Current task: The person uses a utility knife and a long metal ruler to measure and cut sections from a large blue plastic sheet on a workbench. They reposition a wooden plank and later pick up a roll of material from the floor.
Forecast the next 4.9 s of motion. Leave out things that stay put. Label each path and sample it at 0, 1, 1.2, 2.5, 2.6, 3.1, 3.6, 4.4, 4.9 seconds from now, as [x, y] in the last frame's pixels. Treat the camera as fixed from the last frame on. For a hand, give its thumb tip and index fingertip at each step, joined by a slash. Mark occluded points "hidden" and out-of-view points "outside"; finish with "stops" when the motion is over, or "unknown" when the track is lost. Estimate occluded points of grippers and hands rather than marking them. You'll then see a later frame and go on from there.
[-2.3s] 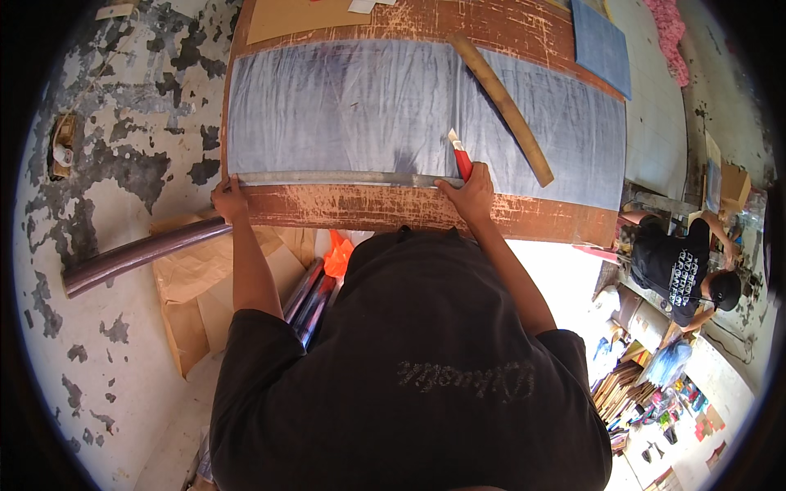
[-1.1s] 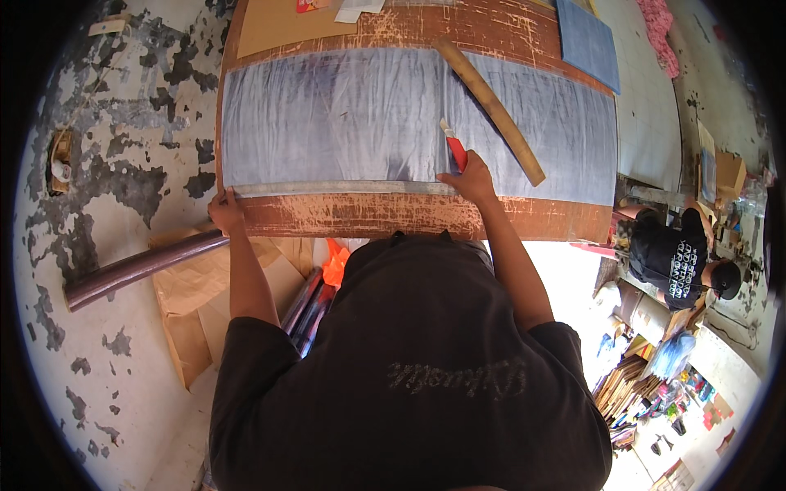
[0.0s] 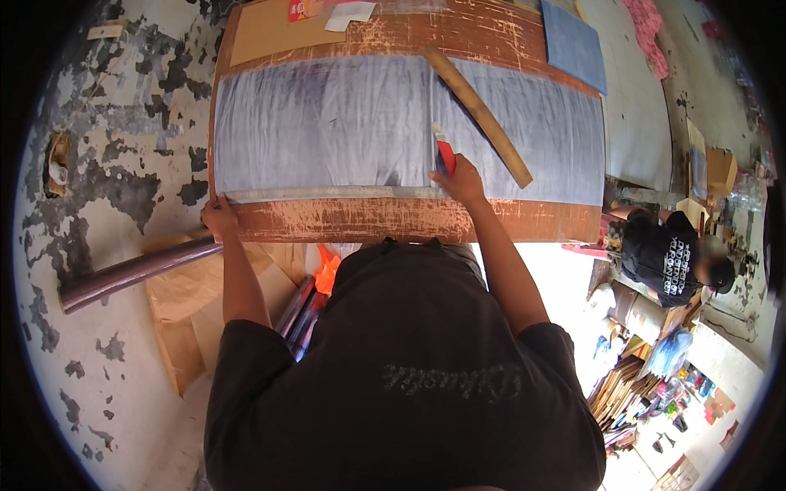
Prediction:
short steel ruler: [329, 193] [333, 190] [334, 174] [359, 38] stops
red utility knife: [446, 153] [525, 220] [528, 219] [510, 87] [501, 65] [477, 44] [488, 46] stops
wooden plank: [483, 114] [483, 114] [483, 114] [469, 68] [464, 58] [436, 42] [448, 40] stops
left hand: [221, 195]/[214, 200] [366, 199]/[363, 181] [362, 176]/[360, 159] [384, 66]/[372, 44] [385, 105]/[371, 81] [430, 205]/[436, 162] [427, 205]/[436, 159] [424, 198]/[432, 154] [422, 198]/[431, 154]
right hand: [430, 176]/[451, 169] [514, 222]/[527, 223] [517, 220]/[531, 221] [502, 100]/[511, 85] [497, 82]/[503, 64] [484, 59]/[487, 41] [447, 202]/[447, 170] [448, 197]/[444, 180] [446, 193]/[446, 183]

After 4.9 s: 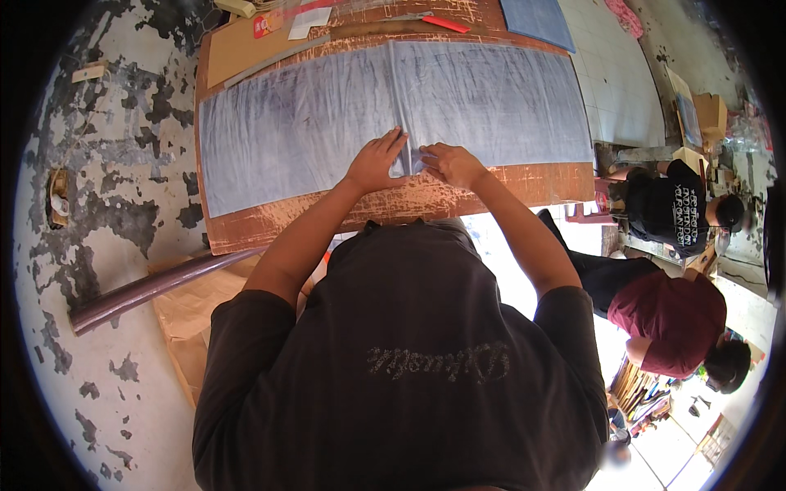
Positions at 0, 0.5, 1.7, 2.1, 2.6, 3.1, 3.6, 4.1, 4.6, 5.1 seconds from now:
large blue plastic sheet: [400, 107] [401, 106] [405, 91] [409, 83] [409, 82] [404, 91] [398, 104] stops
left hand: [405, 179]/[406, 134] [406, 180]/[405, 134] [404, 160]/[405, 124] [397, 150]/[408, 114] [397, 144]/[406, 109] [399, 162]/[408, 126] [399, 184]/[410, 142] [405, 181]/[411, 142] [409, 180]/[411, 143] [409, 181]/[403, 140]
right hand: [428, 170]/[427, 161] [429, 172]/[432, 166] [432, 152]/[435, 143] [435, 143]/[432, 128] [437, 136]/[435, 127] [434, 153]/[434, 146] [428, 174]/[427, 165] stops

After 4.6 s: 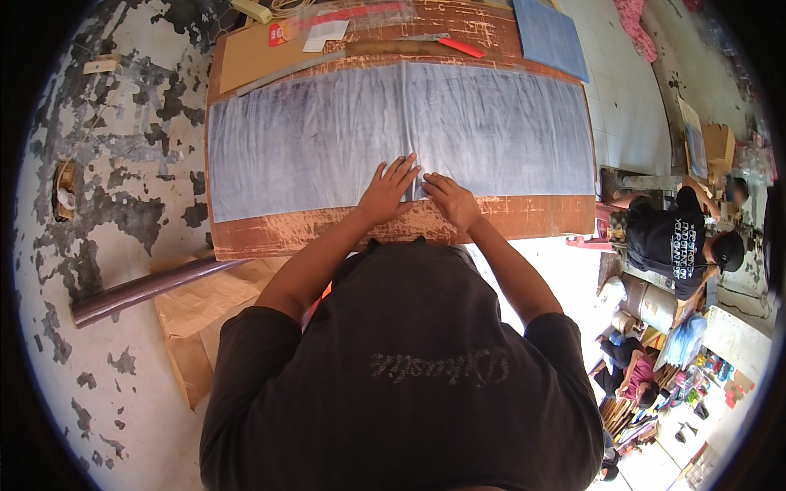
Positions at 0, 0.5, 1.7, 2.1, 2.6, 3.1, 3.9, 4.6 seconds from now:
left hand: [413, 204]/[418, 168] [413, 205]/[410, 164] [426, 137]/[411, 108] [421, 138]/[411, 113] [412, 135]/[392, 113] [410, 173]/[392, 154] [375, 205]/[382, 207] [392, 198]/[412, 195]
right hand: [434, 199]/[425, 184] [435, 199]/[429, 187] [499, 173]/[517, 152] [496, 177]/[515, 156] [519, 167]/[534, 149] [567, 161]/[586, 157] [577, 157]/[584, 160] [618, 137]/[611, 134]

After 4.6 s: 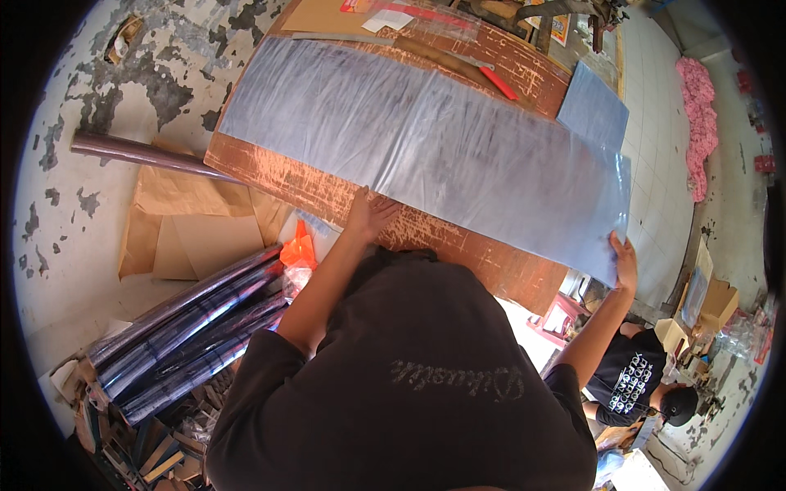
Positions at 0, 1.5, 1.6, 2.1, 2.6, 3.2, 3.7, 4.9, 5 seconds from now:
large blue plastic sheet: [411, 133] [407, 115] [410, 121] [410, 137] [409, 140] stops
left hand: [365, 185]/[386, 192] [353, 164]/[385, 168] [357, 170]/[386, 174] [377, 185]/[384, 195] [377, 191]/[380, 204] [378, 195]/[382, 207] [379, 195]/[383, 210] [414, 163]/[399, 135] [414, 164]/[400, 135]
right hand: [611, 233]/[607, 229] [605, 227]/[600, 229] [601, 231]/[596, 230] [573, 250]/[575, 245] [563, 256]/[574, 256] [564, 252]/[579, 250] [565, 254]/[575, 252] [558, 228]/[579, 225] [558, 228]/[579, 225]

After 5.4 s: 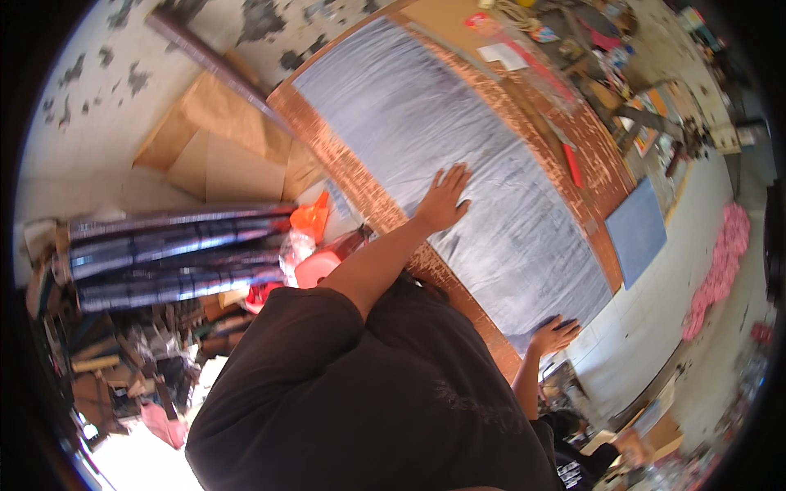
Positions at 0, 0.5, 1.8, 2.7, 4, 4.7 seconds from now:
left hand: [469, 201]/[469, 171] [474, 199]/[472, 172] [332, 411]/[336, 414] [318, 396]/[321, 396] [204, 356]/[203, 356] [189, 370]/[188, 368]
right hand: [563, 315]/[580, 321] [567, 317]/[584, 321] [575, 301]/[591, 308] [580, 291]/[592, 300] [407, 408]/[415, 403] [421, 423]/[425, 418]

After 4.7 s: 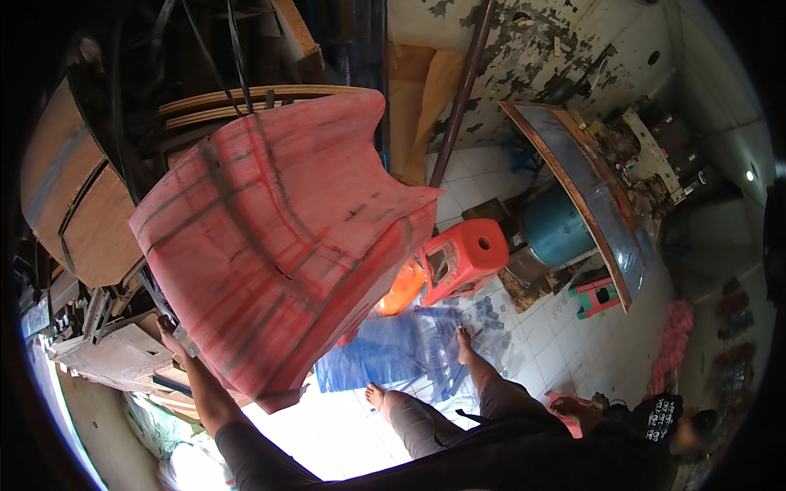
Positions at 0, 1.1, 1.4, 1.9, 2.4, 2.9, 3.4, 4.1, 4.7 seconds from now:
long metal ruler: [184, 340] hidden hidden [614, 216] [579, 200] [575, 195] [575, 195] [558, 185] [562, 194]
right hand: [545, 408]/[543, 406] [519, 374]/[517, 375] [530, 353]/[526, 354] [614, 291]/[612, 289] [638, 271]/[633, 279] [614, 259]/[617, 267] [608, 253]/[613, 258] [601, 261]/[606, 266] [602, 249]/[613, 255]

